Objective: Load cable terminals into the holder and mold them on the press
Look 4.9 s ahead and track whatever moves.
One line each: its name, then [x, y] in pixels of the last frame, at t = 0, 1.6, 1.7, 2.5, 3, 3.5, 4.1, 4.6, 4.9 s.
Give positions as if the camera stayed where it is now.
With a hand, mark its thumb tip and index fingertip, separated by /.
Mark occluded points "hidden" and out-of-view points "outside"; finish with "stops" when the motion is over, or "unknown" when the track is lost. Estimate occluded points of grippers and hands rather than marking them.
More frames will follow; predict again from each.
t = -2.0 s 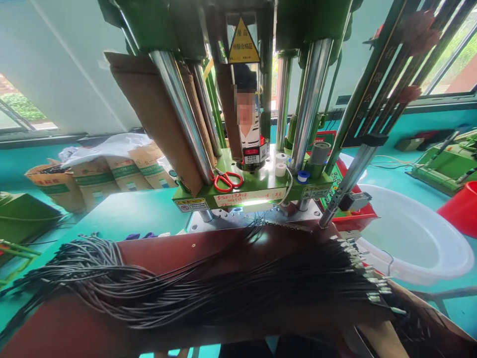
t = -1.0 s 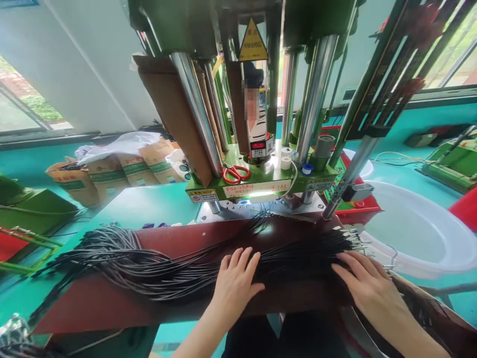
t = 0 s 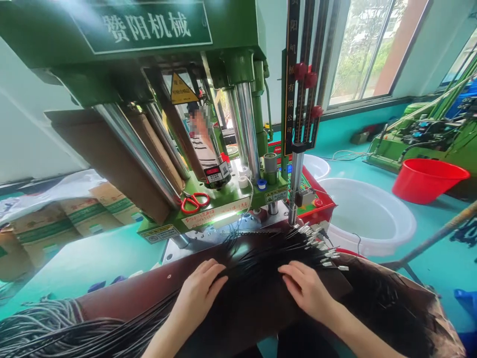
metal terminal holder bar: [262, 231] [262, 231] [262, 231] [262, 231] [259, 230] [272, 255] [278, 248] [281, 255] [280, 255]
bunch of black cables with bare metal terminals: hidden [270, 289] [267, 291] [253, 289] [241, 286] [259, 284] [276, 280] [270, 278] [272, 278]
right hand: [286, 277]/[277, 275] [250, 323]/[240, 308] [258, 285]/[249, 264] [240, 279]/[232, 266] [270, 233]/[263, 233] [287, 276]/[277, 261] [290, 266]/[284, 256] stops

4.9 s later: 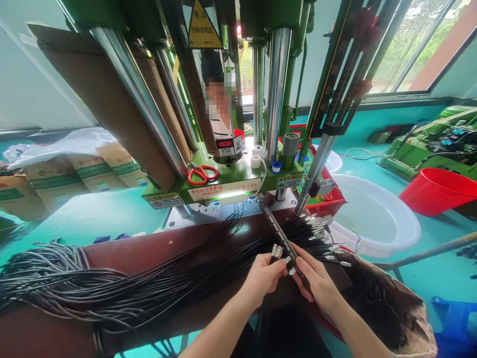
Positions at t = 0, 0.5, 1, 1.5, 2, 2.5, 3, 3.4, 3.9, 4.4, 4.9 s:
metal terminal holder bar: [284, 242] [285, 240] [279, 244] [284, 240] [279, 247] [282, 243] [277, 248] [276, 248] [277, 248] [274, 249] [274, 251]
bunch of black cables with bare metal terminals: [274, 263] [255, 257] [266, 261] [250, 254] [263, 259] [262, 263] [264, 264] [264, 266] [263, 266] [262, 267] [261, 270]
left hand: [289, 259]/[283, 272] [267, 242]/[262, 250] [282, 255]/[272, 261] [258, 239]/[257, 245] [272, 245]/[270, 260] [253, 234]/[259, 238] [266, 243]/[261, 255] [265, 242]/[261, 255] [249, 234]/[249, 248] [257, 237]/[252, 256] [258, 238]/[248, 253]
right hand: [296, 256]/[288, 243] [297, 256]/[290, 242] [293, 258]/[284, 244] [297, 257]/[289, 244] [293, 261]/[283, 248] [296, 258]/[287, 245] [294, 262]/[283, 248] [294, 266]/[283, 249] [294, 265]/[283, 249] [293, 266]/[282, 251] [289, 268]/[279, 251]

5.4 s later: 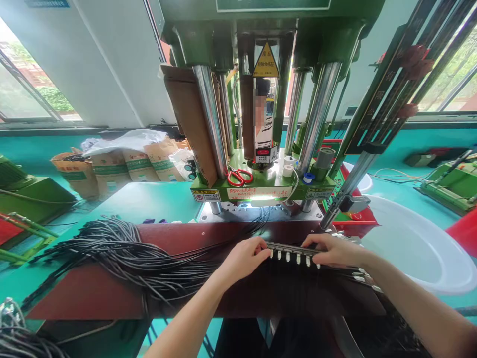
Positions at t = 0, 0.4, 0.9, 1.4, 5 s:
metal terminal holder bar: [300, 251] [279, 237] [282, 234] stops
bunch of black cables with bare metal terminals: [294, 272] [280, 256] [283, 253] [285, 248] [285, 248]
bunch of black cables with molded ends: [257, 224] [257, 224] [257, 224] [257, 224] [264, 214]
left hand: [270, 251]/[267, 254] [245, 232]/[246, 234] [263, 218]/[260, 219] [265, 223]/[260, 219] [263, 226]/[260, 222]
right hand: [315, 260]/[304, 253] [301, 238]/[292, 238] [295, 222]/[293, 229] [295, 225]/[293, 230] unknown

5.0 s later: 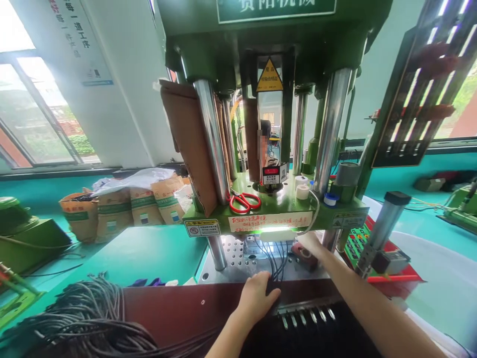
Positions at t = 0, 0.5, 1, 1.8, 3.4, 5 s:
metal terminal holder bar: hidden hidden [264, 244] [280, 260] [291, 274] [291, 274]
bunch of black cables with bare metal terminals: [310, 332] [310, 332] [310, 332] [310, 332] hidden [278, 267]
bunch of black cables with molded ends: [276, 271] [274, 270] [287, 289] outside [194, 264] [194, 264]
left hand: [277, 290]/[272, 282] [277, 284]/[273, 277] [287, 289]/[301, 292] outside outside [286, 256]/[278, 262]

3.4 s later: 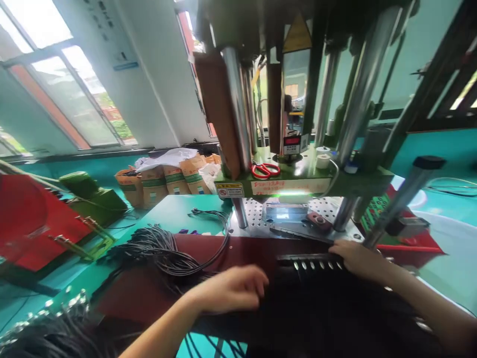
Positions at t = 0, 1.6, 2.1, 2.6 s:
left hand: [256, 290]/[266, 277] [302, 220]/[295, 224] [289, 219]/[286, 219] unknown

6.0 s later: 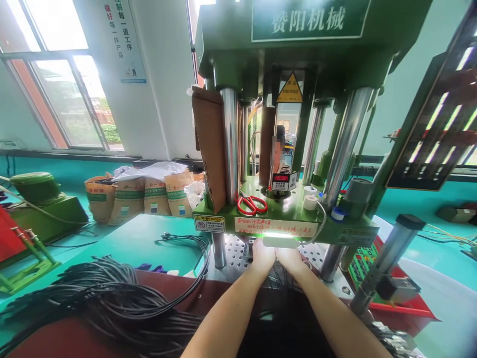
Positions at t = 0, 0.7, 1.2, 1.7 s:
left hand: [273, 241]/[276, 241] [273, 256]/[272, 243] [274, 254]/[271, 242] [270, 252]/[270, 244]
right hand: [271, 241]/[272, 238] [280, 251]/[279, 248] [278, 247]/[276, 246] [272, 253]/[272, 249]

